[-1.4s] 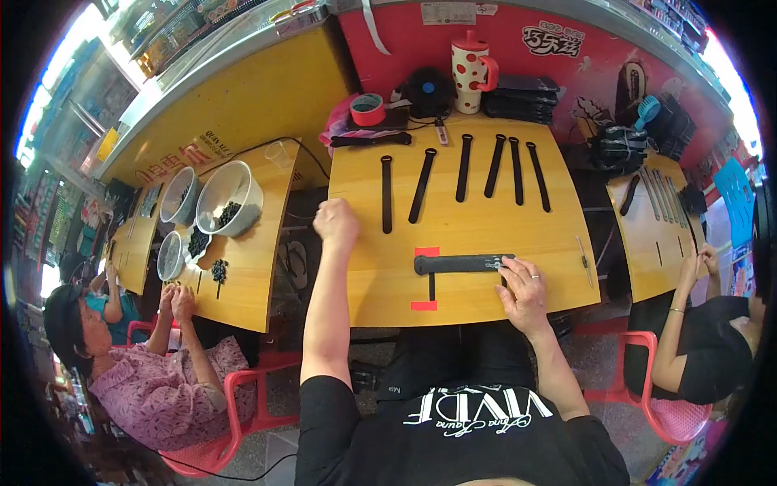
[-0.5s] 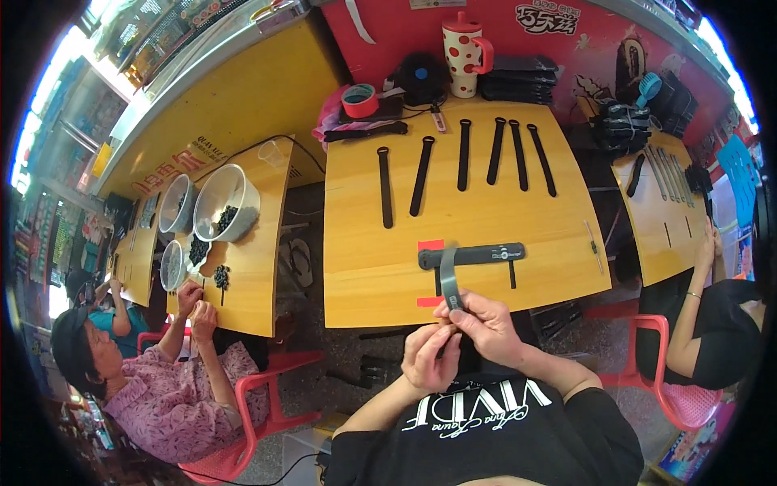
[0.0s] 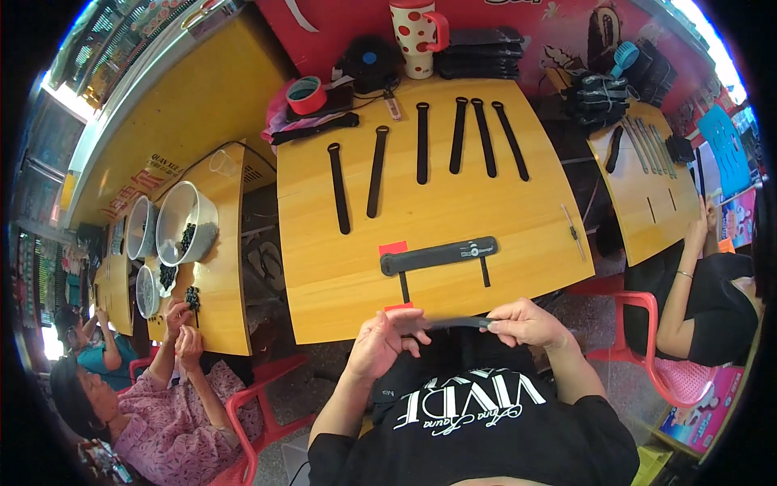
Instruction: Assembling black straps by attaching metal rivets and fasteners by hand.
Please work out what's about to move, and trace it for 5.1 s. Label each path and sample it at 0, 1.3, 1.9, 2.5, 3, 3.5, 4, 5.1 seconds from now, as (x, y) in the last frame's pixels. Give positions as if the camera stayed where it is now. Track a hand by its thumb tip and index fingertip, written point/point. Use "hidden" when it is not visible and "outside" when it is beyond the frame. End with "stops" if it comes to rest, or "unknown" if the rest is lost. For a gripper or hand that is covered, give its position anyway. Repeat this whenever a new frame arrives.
black hook-and-loop strap: (447, 322) (441, 269) stops
left hand: (387, 315)/(416, 304) (388, 285)/(383, 275) (386, 284)/(380, 276) (386, 281)/(381, 275) (386, 283)/(381, 277) (386, 283)/(380, 278) (394, 281)/(383, 274) (389, 282)/(374, 268)
right hand: (489, 325)/(484, 335) (498, 264)/(503, 255) stops

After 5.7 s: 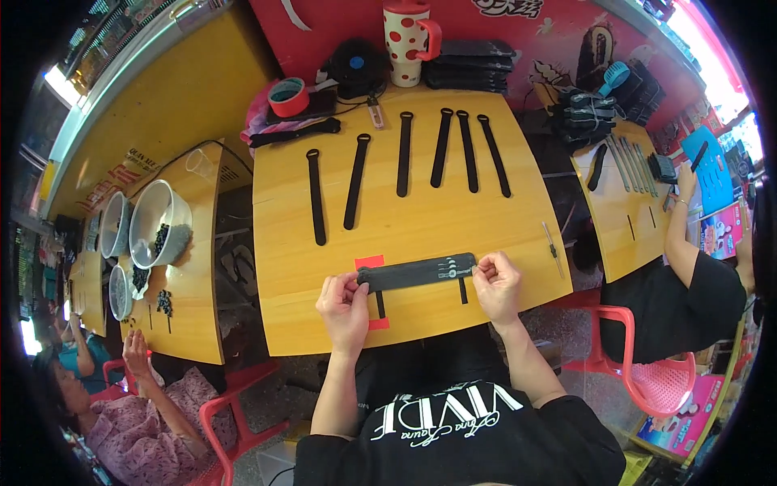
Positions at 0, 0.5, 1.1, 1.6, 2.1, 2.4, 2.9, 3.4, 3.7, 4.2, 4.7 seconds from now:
black hook-and-loop strap: (316, 197) (316, 197) (316, 197) (316, 197) (316, 197) (316, 197) (294, 210) (398, 398) (431, 388) (431, 339) (430, 307)
left hand: (363, 287)/(358, 277) (362, 286)/(358, 276) (409, 312)/(401, 282) (410, 318)/(390, 286) (357, 271)/(348, 259) (316, 210)/(315, 206) (293, 224)/(292, 221) (411, 359)/(414, 357) (434, 370)/(441, 365) (398, 333)/(408, 323) (373, 314)/(372, 302)
right hand: (476, 266)/(481, 268) (476, 263)/(481, 263) (474, 265)/(478, 261) (436, 314)/(449, 281) (459, 299)/(468, 274) (458, 295)/(468, 271) (460, 292)/(468, 270) (442, 333)/(417, 337) (450, 338)/(443, 338) (483, 318)/(482, 314) (485, 299)/(486, 293)

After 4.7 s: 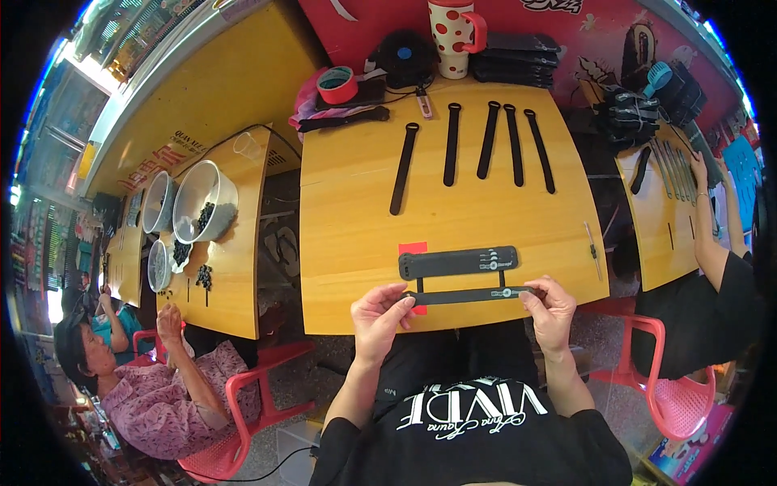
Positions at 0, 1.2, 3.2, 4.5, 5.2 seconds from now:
black hook-and-loop strap: (467, 295) (462, 262) (462, 266) (458, 271) (457, 272)
left hand: (410, 299)/(411, 288) (400, 285)/(396, 281) (398, 283)/(395, 280) (406, 280)/(400, 275) (401, 276)/(401, 271)
right hand: (522, 294)/(523, 288) (517, 279)/(519, 271) (520, 273)/(520, 266) (519, 271)/(525, 265) (515, 265)/(521, 262)

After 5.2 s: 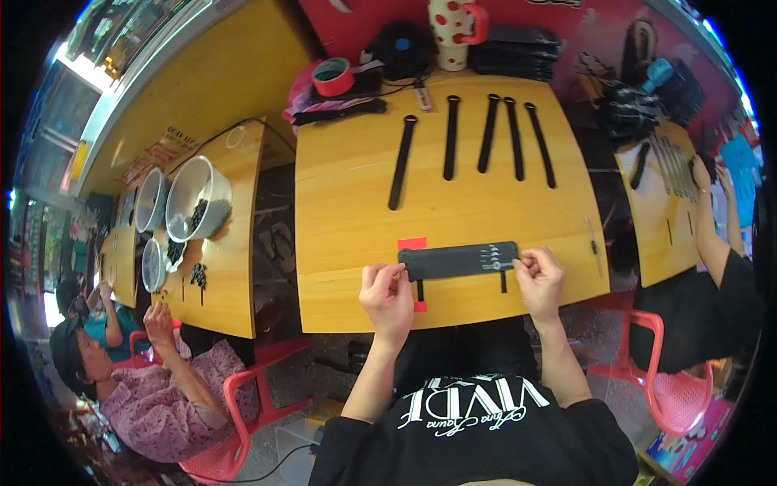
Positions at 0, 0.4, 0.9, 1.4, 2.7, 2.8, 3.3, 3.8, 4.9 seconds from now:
black hook-and-loop strap: (401, 163) (401, 163) (371, 149) (478, 328) (465, 277) stops
left hand: (402, 272)/(402, 268) (410, 207)/(403, 201) (373, 177)/(377, 173) (455, 324)/(456, 317) (403, 284)/(400, 276) stops
right hand: (518, 261)/(524, 258) (525, 252)/(527, 252) (523, 252)/(525, 253) (483, 329)/(480, 326) (523, 275)/(527, 278) stops

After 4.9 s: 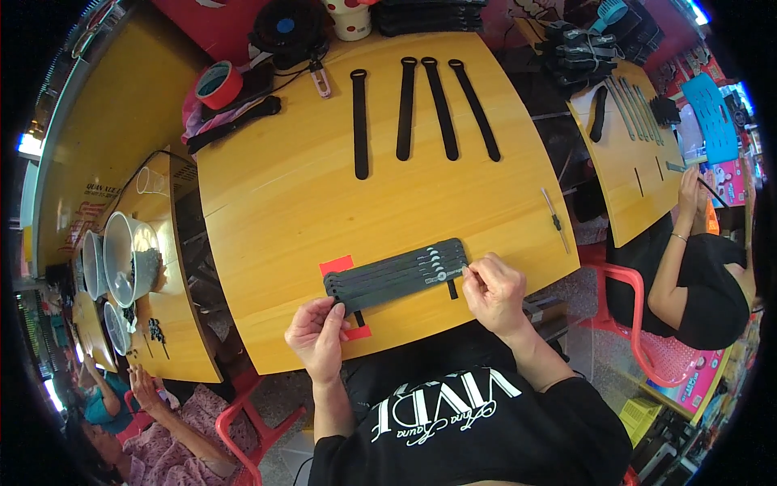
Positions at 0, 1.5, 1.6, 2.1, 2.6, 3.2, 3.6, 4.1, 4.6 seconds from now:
black hook-and-loop strap: (359, 124) (359, 124) (359, 124) (359, 124) (359, 124) (351, 108) (348, 110) (420, 378) (420, 356)
left hand: (339, 306)/(333, 301) (346, 298)/(332, 288) (347, 298)/(331, 287) (340, 294)/(322, 276) (306, 330)/(302, 324) (356, 356)/(353, 355) (355, 353)/(350, 351) (384, 350)/(386, 340) (360, 348)/(361, 345)
right hand: (470, 273)/(474, 276) (473, 262)/(478, 266) (473, 261)/(478, 266) (473, 260)/(473, 261) (368, 191)/(368, 172) (352, 165)/(352, 159) (347, 163)/(347, 155) (477, 359)/(471, 363) (486, 317)/(484, 313)

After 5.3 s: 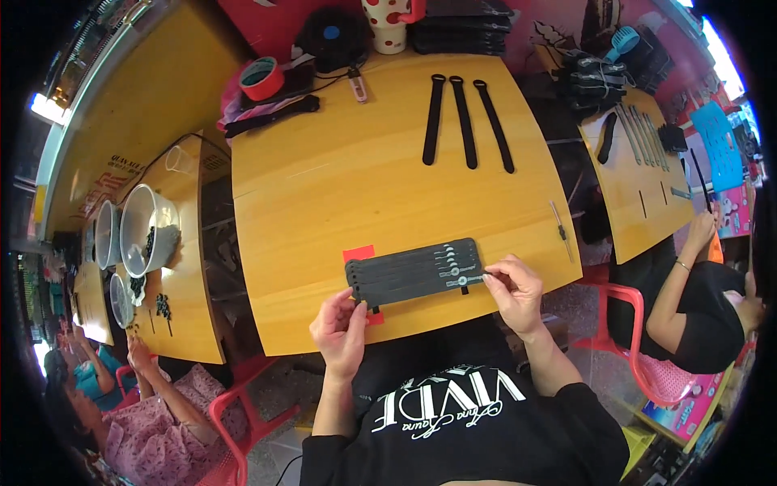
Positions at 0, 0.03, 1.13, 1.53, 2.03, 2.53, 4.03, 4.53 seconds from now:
left hand: (362, 305)/(353, 291) (362, 305)/(353, 292) (357, 306)/(346, 292) (357, 306)/(347, 292) (357, 306)/(347, 292) (360, 303)/(347, 290) (348, 290)/(342, 283) (338, 327)/(332, 323)
right hand: (488, 278)/(488, 271) (487, 277)/(488, 270) (485, 275)/(492, 270) (486, 274)/(491, 271) (483, 274)/(489, 271) (485, 272)/(488, 274) (487, 261)/(489, 263) (429, 159)/(422, 145)

